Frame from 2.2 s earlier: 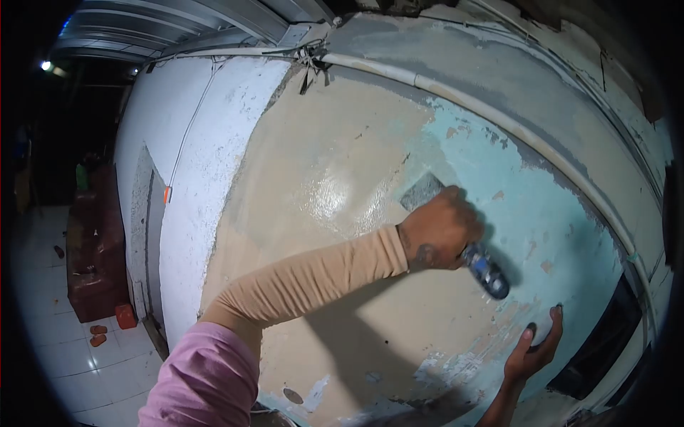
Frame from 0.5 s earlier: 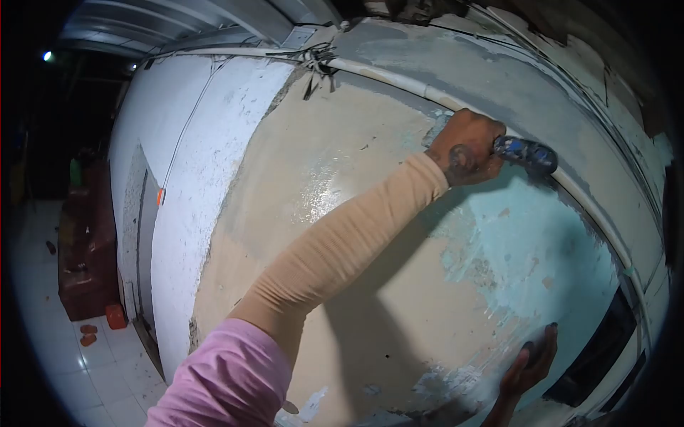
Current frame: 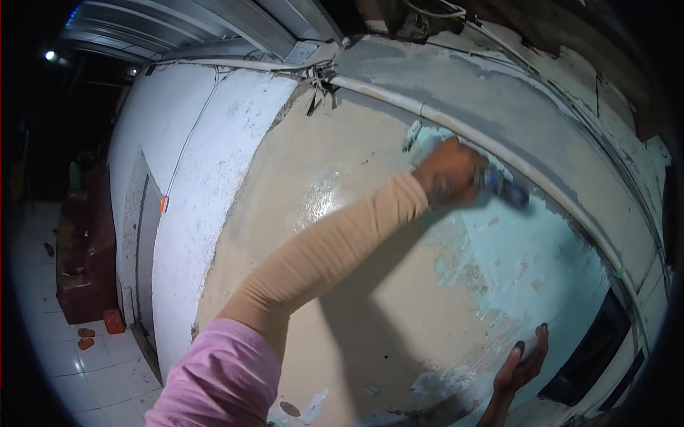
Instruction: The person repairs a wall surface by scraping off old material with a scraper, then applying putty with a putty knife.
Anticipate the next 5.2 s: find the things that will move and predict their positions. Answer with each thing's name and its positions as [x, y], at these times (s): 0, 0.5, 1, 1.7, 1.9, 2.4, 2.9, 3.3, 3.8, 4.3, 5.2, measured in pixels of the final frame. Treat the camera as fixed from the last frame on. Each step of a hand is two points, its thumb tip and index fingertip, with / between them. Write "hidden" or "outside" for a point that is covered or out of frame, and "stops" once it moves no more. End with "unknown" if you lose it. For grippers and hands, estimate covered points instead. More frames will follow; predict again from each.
metal scraper with blue-black handle: [476, 175] [458, 177] [447, 154] [457, 173] [454, 168] [437, 152] [440, 156] [446, 155] [423, 143] [418, 139] [421, 148]
left hand: [468, 177]/[473, 169] [457, 171]/[461, 167] [448, 166]/[451, 156] [445, 201]/[434, 159] [434, 179]/[429, 154] [422, 161]/[419, 140] [426, 166]/[419, 146] [419, 182]/[419, 152] [387, 189]/[403, 142] [374, 184]/[391, 139] [381, 190]/[392, 144]
right hand: [520, 350]/[541, 330] [519, 348]/[541, 329] [519, 346]/[542, 327] [492, 207]/[482, 171] [482, 196]/[468, 163] [473, 168]/[451, 147] [471, 181]/[453, 154] [480, 175]/[460, 151] [460, 161]/[442, 140] [441, 152]/[422, 131] [451, 158]/[430, 137]

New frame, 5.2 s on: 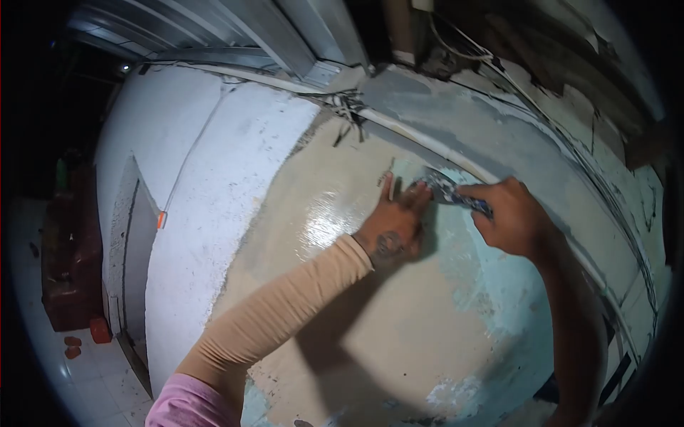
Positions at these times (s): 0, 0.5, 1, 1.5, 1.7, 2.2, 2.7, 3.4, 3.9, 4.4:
metal scraper with blue-black handle: [453, 196] [428, 171] [422, 172] [469, 301] [483, 360] [505, 366] [508, 364] [499, 385] [467, 381] [417, 398]
left hand: [410, 230]/[423, 187] [394, 217]/[403, 172] [388, 212]/[400, 170] [321, 304]/[337, 262] [278, 324]/[282, 287] [336, 360]/[347, 328] [392, 392]/[410, 361] [407, 401]/[422, 379] [334, 394]/[339, 373] [405, 408]/[403, 413]
right hand: [484, 213]/[466, 190] [458, 190]/[443, 171] [446, 182]/[430, 171] [480, 336]/[480, 306] [482, 391]/[494, 366] [507, 385]/[512, 367] [517, 385]/[518, 369] [501, 404]/[506, 388] [460, 407]/[474, 389] outside/[418, 410]

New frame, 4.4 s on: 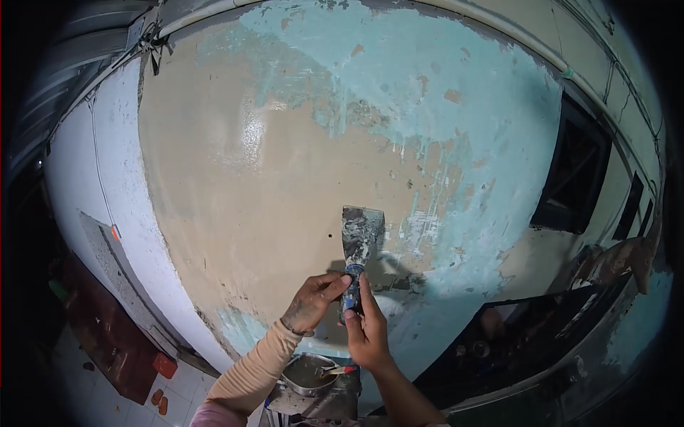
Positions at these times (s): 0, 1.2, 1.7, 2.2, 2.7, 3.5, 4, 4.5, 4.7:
metal scraper with blue-black handle: [356, 262] [311, 260] [303, 235] [303, 229] [301, 196] [267, 212] [284, 173] [229, 166] [257, 167]
left hand: [346, 279]/[354, 285] [308, 284]/[307, 241] [301, 275]/[304, 229] [297, 259]/[303, 211] [296, 234]/[303, 179] [252, 244]/[272, 195] [257, 205]/[288, 169] [208, 181]/[235, 164] [231, 182]/[262, 159]
right hand: [348, 311]/[363, 277] [467, 185]/[477, 158] [474, 194]/[482, 168] [475, 196]/[485, 169] [476, 197]/[487, 170] [415, 255]/[427, 230] [392, 262]/[404, 239] [408, 271]/[424, 247] [421, 268]/[437, 245]

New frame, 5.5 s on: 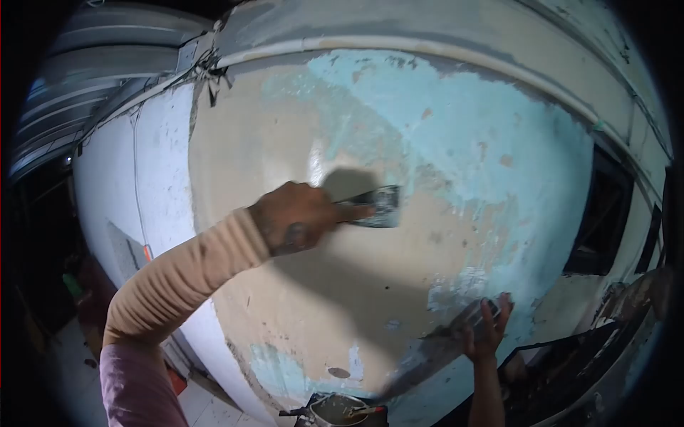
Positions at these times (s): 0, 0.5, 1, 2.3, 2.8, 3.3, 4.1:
metal scraper with blue-black handle: [351, 210] [358, 198] [383, 197] [456, 245] [440, 341] [428, 354] [440, 361]
left hand: [332, 225]/[363, 204] [350, 220]/[380, 198] [355, 216]/[389, 197] [439, 255]/[464, 247] [429, 359]/[438, 324] [399, 353]/[404, 324] [416, 363]/[427, 332]
right hand: [467, 328]/[485, 304] [420, 384]/[431, 370] [401, 409]/[404, 404] [393, 419]/[397, 417] [429, 389]/[436, 373] [428, 378]/[441, 360] [439, 379]/[444, 367]

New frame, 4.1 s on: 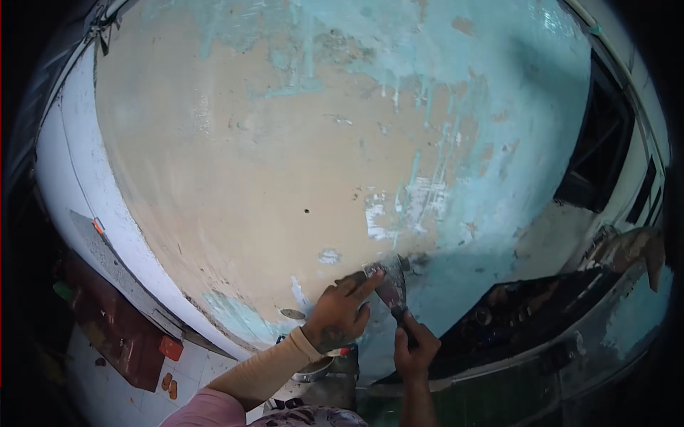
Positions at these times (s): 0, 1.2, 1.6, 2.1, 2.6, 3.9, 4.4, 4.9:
metal scraper with blue-black handle: [397, 304] [393, 312] [393, 310] [388, 303] [394, 307] [400, 299] [380, 283] [399, 280]
left hand: [366, 307]/[376, 267] [364, 319]/[378, 276] [361, 318]/[379, 276] [361, 321]/[372, 274] [364, 320]/[376, 273] [371, 310]/[383, 263] [357, 305]/[369, 257] [303, 301]/[303, 269]
right hand: [398, 326]/[403, 311] [395, 334]/[402, 320] [397, 335]/[403, 319] [394, 333]/[400, 316] [397, 330]/[403, 313] [403, 326]/[410, 307] [389, 316]/[394, 297] [403, 307]/[407, 285]

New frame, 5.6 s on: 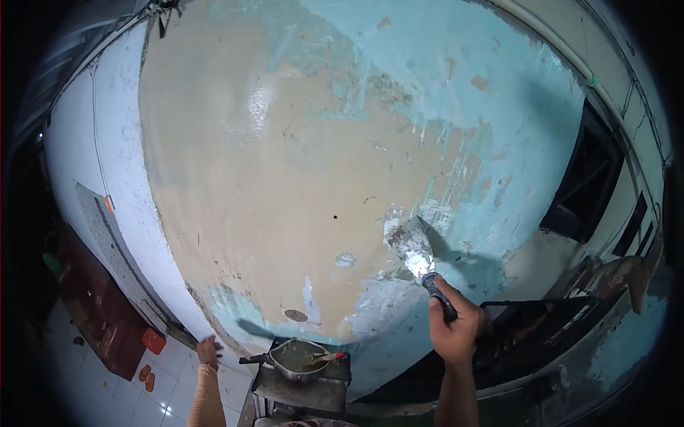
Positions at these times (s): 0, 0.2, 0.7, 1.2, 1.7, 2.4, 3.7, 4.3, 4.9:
metal scraper with blue-black handle: [424, 272] [419, 274] [405, 258] [352, 237] [285, 249] [290, 262] outside outside [217, 20]
left hand: [214, 336]/[218, 337] [239, 362]/[247, 365] [256, 362]/[268, 368] [256, 363]/[266, 367] [258, 371]/[262, 367] [263, 374]/[266, 371] [149, 228]/[150, 220] [163, 218]/[156, 203] [167, 218]/[159, 200]
right hand: [433, 300]/[438, 277] [433, 305]/[436, 283] [418, 283]/[417, 261] [379, 264]/[372, 242] [307, 269]/[297, 247] [312, 286]/[296, 262] outside outside outside

